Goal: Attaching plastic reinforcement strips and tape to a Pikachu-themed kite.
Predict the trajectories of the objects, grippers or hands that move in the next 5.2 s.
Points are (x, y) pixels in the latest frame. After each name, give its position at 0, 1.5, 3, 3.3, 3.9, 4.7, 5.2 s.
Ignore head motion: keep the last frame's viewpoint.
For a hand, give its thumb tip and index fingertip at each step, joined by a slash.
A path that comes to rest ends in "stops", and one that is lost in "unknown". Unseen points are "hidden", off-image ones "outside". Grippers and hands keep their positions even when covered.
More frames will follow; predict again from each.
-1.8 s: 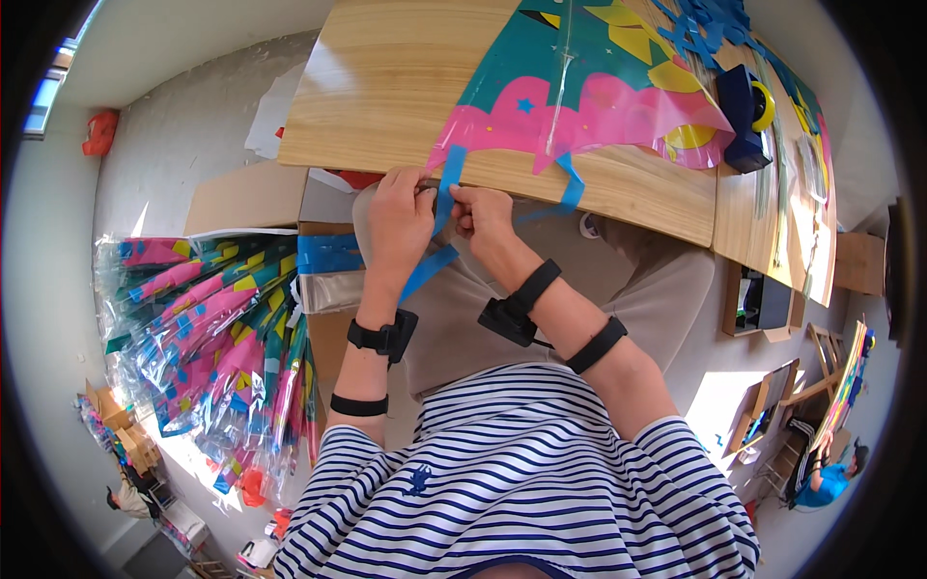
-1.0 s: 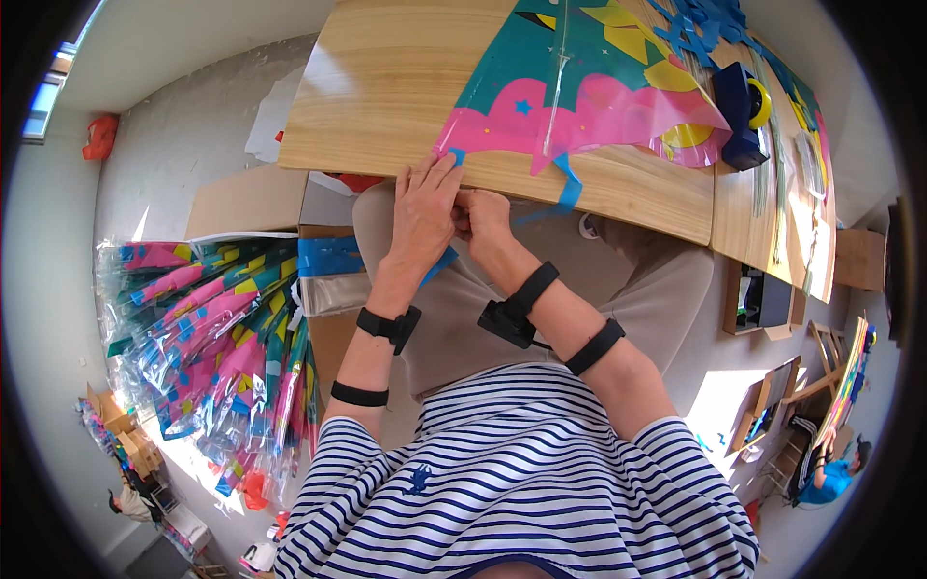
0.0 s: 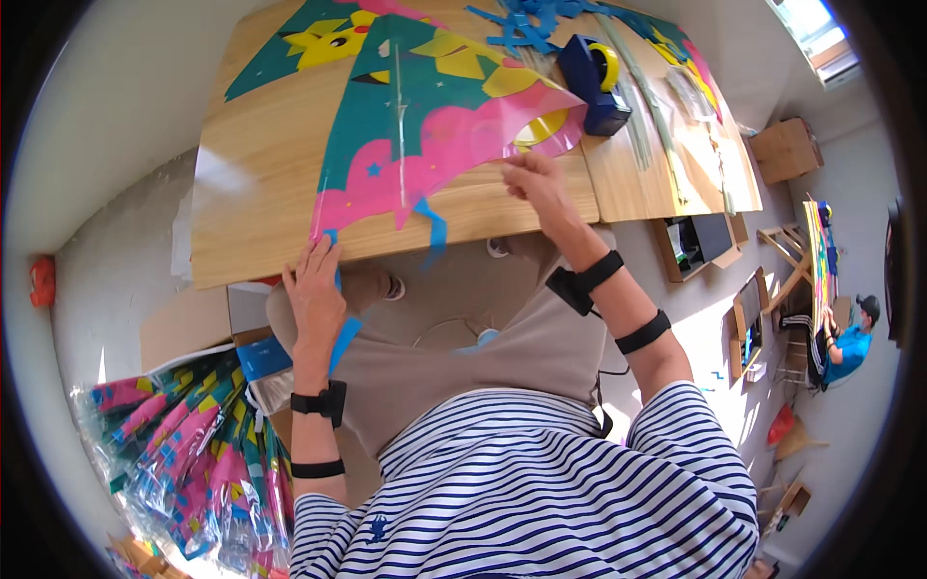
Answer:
piece of clear tape: hidden (609, 143) (620, 160) (596, 108) (344, 208) (340, 227) (344, 229)
left hand: (328, 277)/(335, 247) (319, 283)/(329, 250) (333, 276)/(341, 246) (330, 278)/(338, 250) (343, 275)/(341, 247) (345, 275)/(345, 245) (351, 276)/(344, 244)
right hand: (507, 167)/(508, 168) (626, 135)/(618, 142) (624, 163)/(626, 168) (601, 110)/(600, 112) (355, 212)/(358, 204) (347, 222)/(343, 217) (347, 220)/(344, 218)

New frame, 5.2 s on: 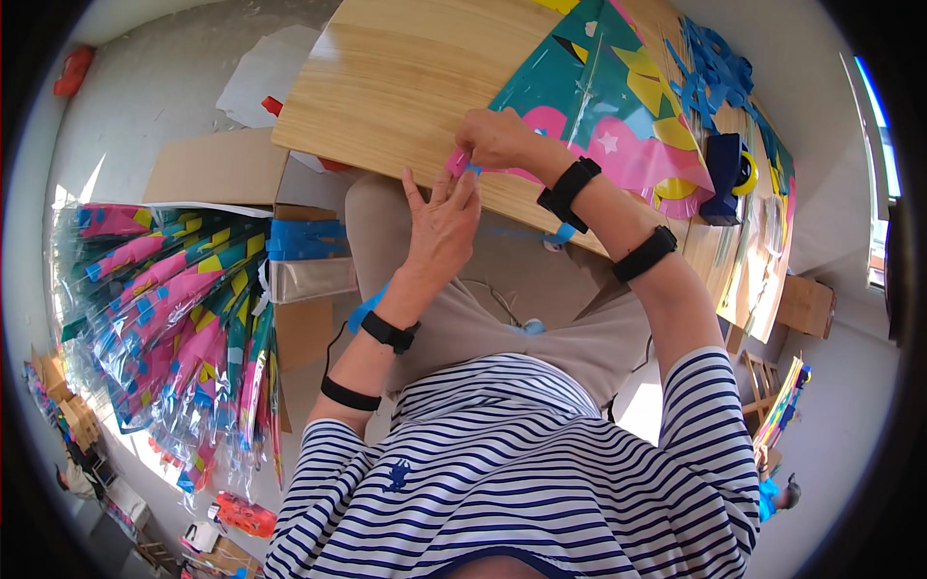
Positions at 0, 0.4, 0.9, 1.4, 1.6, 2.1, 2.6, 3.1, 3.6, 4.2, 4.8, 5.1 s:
Pikachu kite: (595, 106) (595, 106) (595, 106) (595, 106) (595, 106) (564, 117) (560, 114) (566, 112) (635, 166) (644, 137) (637, 121) (662, 111)
blue plastic ribbon: (365, 308) (365, 308) (365, 308) (365, 308) (365, 308) (410, 269) (393, 288) (380, 286) (378, 279) (334, 244) (319, 235) (329, 137)
left hand: (461, 216)/(473, 183) (464, 214)/(472, 186) (459, 211)/(473, 184) (458, 212)/(470, 183) (456, 210)/(469, 184) (415, 200)/(420, 173) (419, 142)/(409, 122) (414, 121)/(405, 113) (408, 105)/(403, 99) (348, 2)/(347, 2) (373, 21)/(377, 10) (410, 100)/(415, 81)
right hand: (478, 159)/(475, 154) (478, 157)/(483, 145) (473, 162)/(491, 155) (472, 161)/(488, 158) (493, 150)/(509, 149) (563, 190)/(578, 170) (496, 160)/(501, 149) (570, 159)/(570, 156) (734, 210)/(733, 208) (741, 217)/(739, 217) (717, 204)/(719, 205) (729, 132)/(727, 124)

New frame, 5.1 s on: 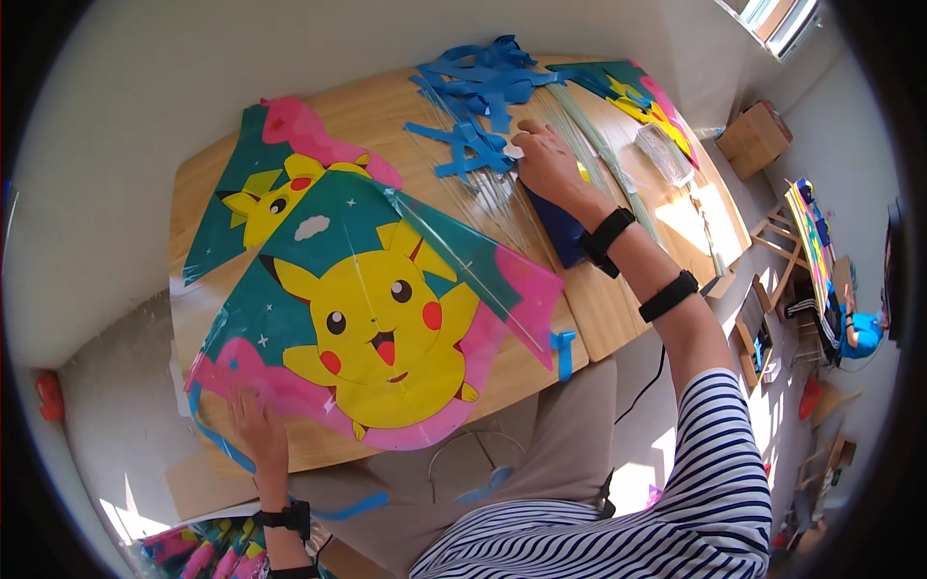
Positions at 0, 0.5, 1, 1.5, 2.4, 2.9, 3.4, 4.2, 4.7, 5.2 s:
blue plastic ribbon: hidden (486, 96) (536, 32) (394, 416) (492, 323) (603, 354) (546, 403) (448, 506) (439, 520) (471, 523)
blue plastic ribbon: hidden hidden (507, 75) (518, 144) (287, 416) (192, 291) (245, 219) (247, 287) stops
left hand: (263, 405)/(253, 393) (283, 449)/(272, 439) (284, 452)/(273, 443) (324, 438)/(295, 415) (255, 447)/(264, 440) (148, 221)/(155, 209) (240, 169)/(230, 150) (391, 485)/(392, 465) (439, 510)/(422, 512) (372, 488)/(358, 485)
right hand: (523, 155)/(515, 148) (481, 122)/(484, 121) (560, 13)/(558, 12) outside/(329, 551) (676, 205)/(653, 214) (671, 290)/(664, 280) (576, 371)/(564, 331) (472, 510)/(455, 486) (462, 524)/(455, 504) (508, 471)/(502, 472)

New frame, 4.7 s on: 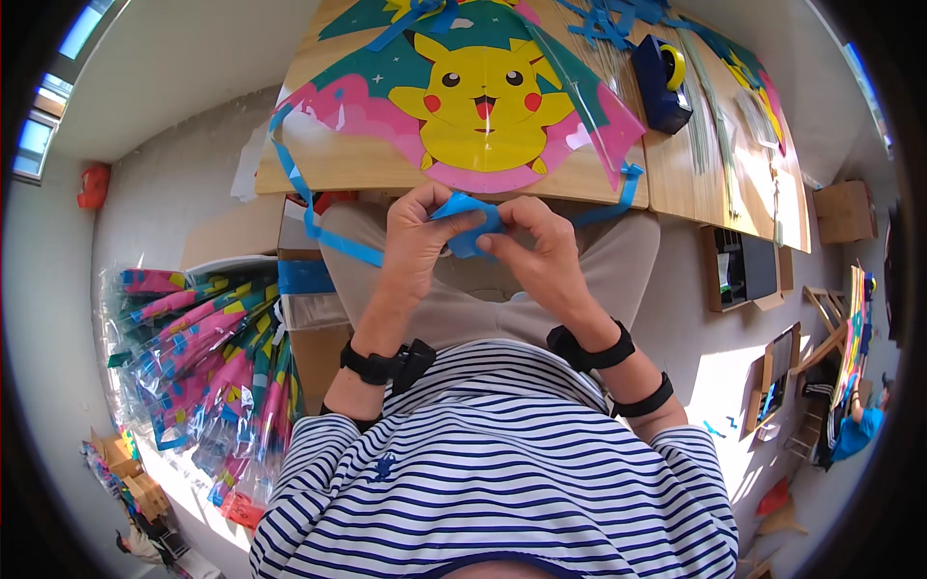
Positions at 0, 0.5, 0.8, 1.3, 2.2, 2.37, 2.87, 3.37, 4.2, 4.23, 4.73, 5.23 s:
Pikachu kite: (485, 94) (485, 94) (485, 94) (485, 94) (486, 74) stops
blue plastic ribbon: (469, 229) (490, 273) (516, 243) (496, 220) (510, 201) (480, 211) (468, 218) (468, 221) (471, 222) (471, 222) (470, 230) (488, 227)
left hand: (476, 215)/(459, 209) (416, 193)/(403, 192) (434, 200)/(421, 189) (442, 153)/(422, 125) (443, 138)/(430, 109) (451, 185)/(452, 160) (456, 207)/(473, 180) (461, 203)/(474, 176) (461, 200)/(478, 172) (462, 200)/(477, 171) (462, 204)/(476, 175) (453, 204)/(473, 176)
right hand: (489, 245)/(495, 216) (559, 205)/(551, 210) (537, 201)/(533, 207) (521, 179)/(525, 170) (518, 162)/(522, 164) (481, 199)/(479, 205) (467, 196)/(460, 201) (466, 197)/(459, 204) (467, 200)/(459, 206) (467, 199)/(459, 206) (464, 208)/(464, 215) (684, 123)/(688, 126)

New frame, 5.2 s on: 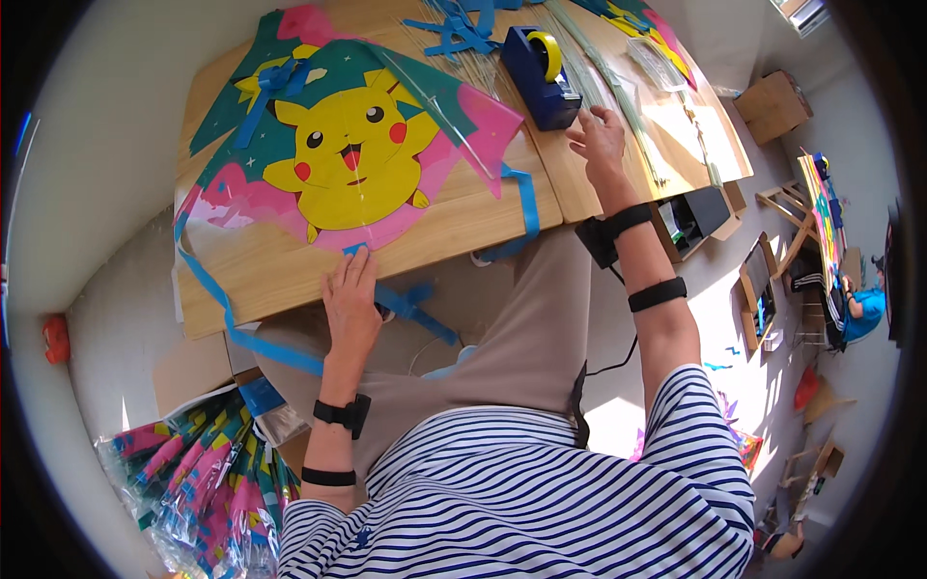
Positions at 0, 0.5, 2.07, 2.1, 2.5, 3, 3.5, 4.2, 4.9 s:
blue plastic ribbon: (406, 304) (405, 293) (403, 301) (402, 299) (396, 308) (376, 284) (369, 266) stops
piece of clear tape: hidden (569, 103) (573, 144) (570, 142) (481, 138) (361, 223) (353, 242) (355, 245) (362, 242)
right hand: (574, 110)/(580, 109) (564, 80)/(567, 89) (571, 129)/(572, 132) (571, 132)/(572, 135) (477, 134)/(478, 133) (358, 215)/(359, 211) (354, 235)/(357, 233) (354, 237)/(357, 236) (354, 230)/(354, 227)

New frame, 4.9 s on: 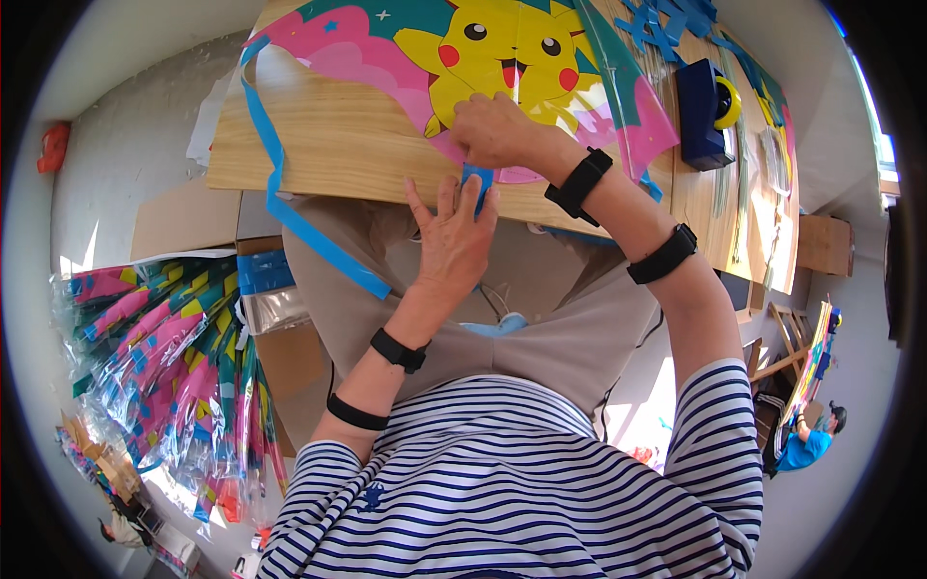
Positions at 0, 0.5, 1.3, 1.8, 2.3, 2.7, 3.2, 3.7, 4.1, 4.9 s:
blue plastic ribbon: (478, 191) (478, 191) (485, 242) (492, 240) (492, 240) (493, 242) (494, 242) (485, 244) (486, 252) (477, 189)
piece of clear tape: hidden hidden hidden hidden (712, 147) (703, 157) (701, 162) (690, 181) (581, 151) (478, 160)
left hand: (474, 226)/(489, 190) (470, 225)/(492, 191) (466, 227)/(487, 192) (454, 225)/(477, 189) (451, 226)/(473, 189) (449, 225)/(473, 188) (452, 225)/(473, 189) (460, 224)/(477, 190) (465, 224)/(485, 189) (476, 229)/(489, 192)
right hand: (474, 146)/(471, 142) (478, 132)/(484, 120) (543, 121)/(556, 115) (722, 131)/(719, 141) (726, 143)/(721, 146) (711, 160)/(702, 162) (708, 164)/(701, 167) (695, 175)/(695, 178) (587, 143)/(590, 142) (492, 152)/(494, 152)

